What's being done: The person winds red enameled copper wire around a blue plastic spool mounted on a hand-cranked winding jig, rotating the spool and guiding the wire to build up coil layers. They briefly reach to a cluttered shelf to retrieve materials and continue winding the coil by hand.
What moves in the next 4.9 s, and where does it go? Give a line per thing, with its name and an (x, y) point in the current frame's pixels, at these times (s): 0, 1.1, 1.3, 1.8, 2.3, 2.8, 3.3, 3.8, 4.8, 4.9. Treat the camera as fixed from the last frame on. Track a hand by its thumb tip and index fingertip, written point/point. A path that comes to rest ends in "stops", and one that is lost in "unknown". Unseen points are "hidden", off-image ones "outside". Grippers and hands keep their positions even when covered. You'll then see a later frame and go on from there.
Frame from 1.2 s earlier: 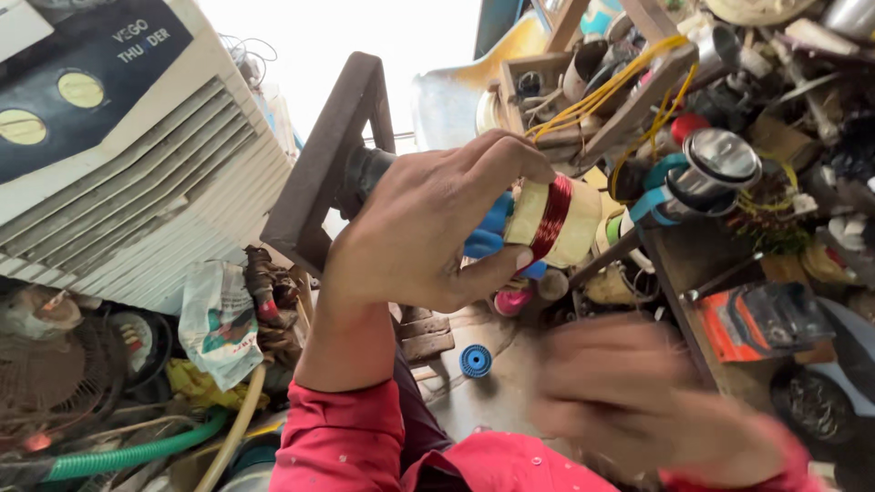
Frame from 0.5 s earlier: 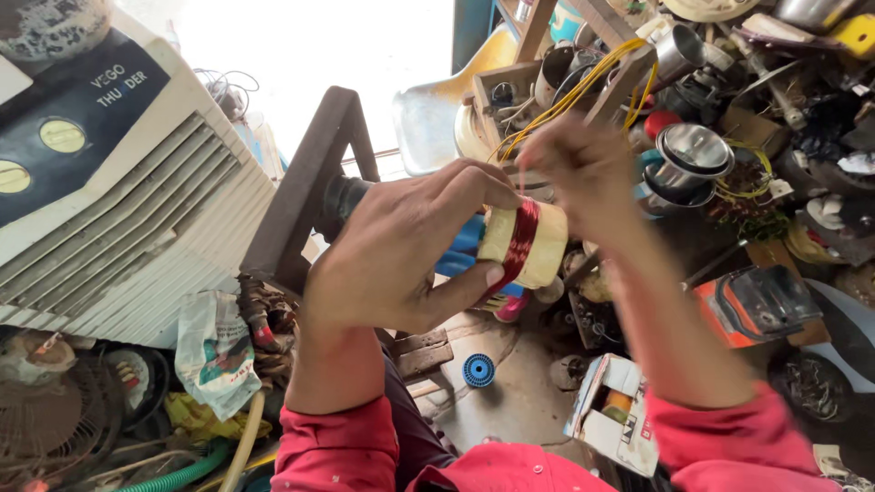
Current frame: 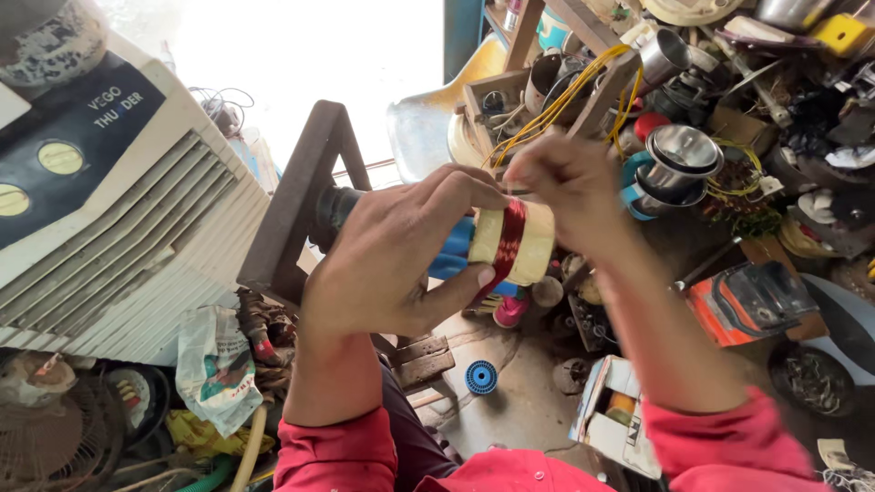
red enameled copper wire: (510, 239) (482, 232) (496, 230) (502, 225) (513, 231) (515, 239) (510, 234) (512, 236) (505, 237) (516, 238)
left hand: (480, 274)/(489, 202) (465, 264)/(468, 194) (473, 262)/(476, 192) (472, 258)/(479, 180) (472, 271)/(492, 186) (482, 274)/(501, 192) (471, 275)/(484, 192) (465, 279)/(483, 191) (452, 277)/(470, 189) (456, 278)/(475, 192)
right hand: (517, 208)/(520, 215) (438, 288)/(436, 279) (538, 309)/(553, 320) (552, 296)/(558, 301) (536, 308)/(547, 308) (542, 317)/(550, 328) (527, 333)/(538, 328) (534, 307)/(547, 322) (532, 306)/(535, 297) (539, 195)/(543, 197)

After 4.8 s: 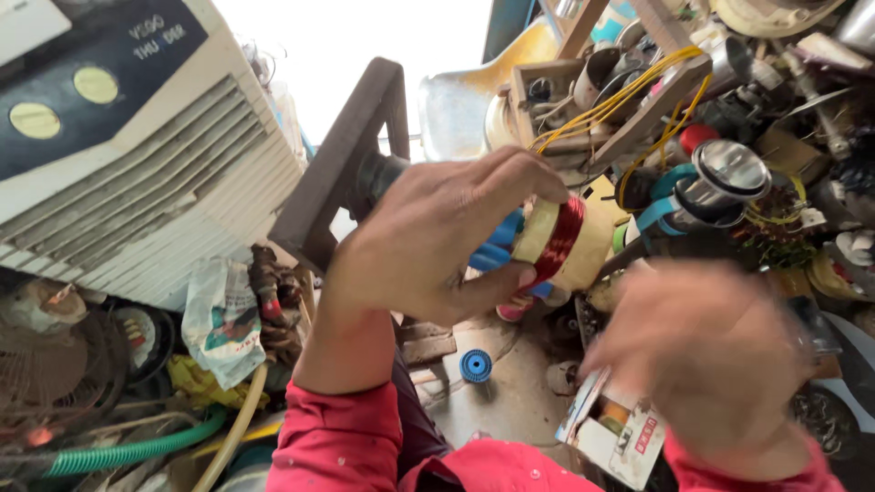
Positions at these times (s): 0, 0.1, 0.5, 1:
right hand: (578, 314)/(583, 306) (602, 200)/(605, 203) (566, 357)/(584, 358) (547, 304)/(561, 313)

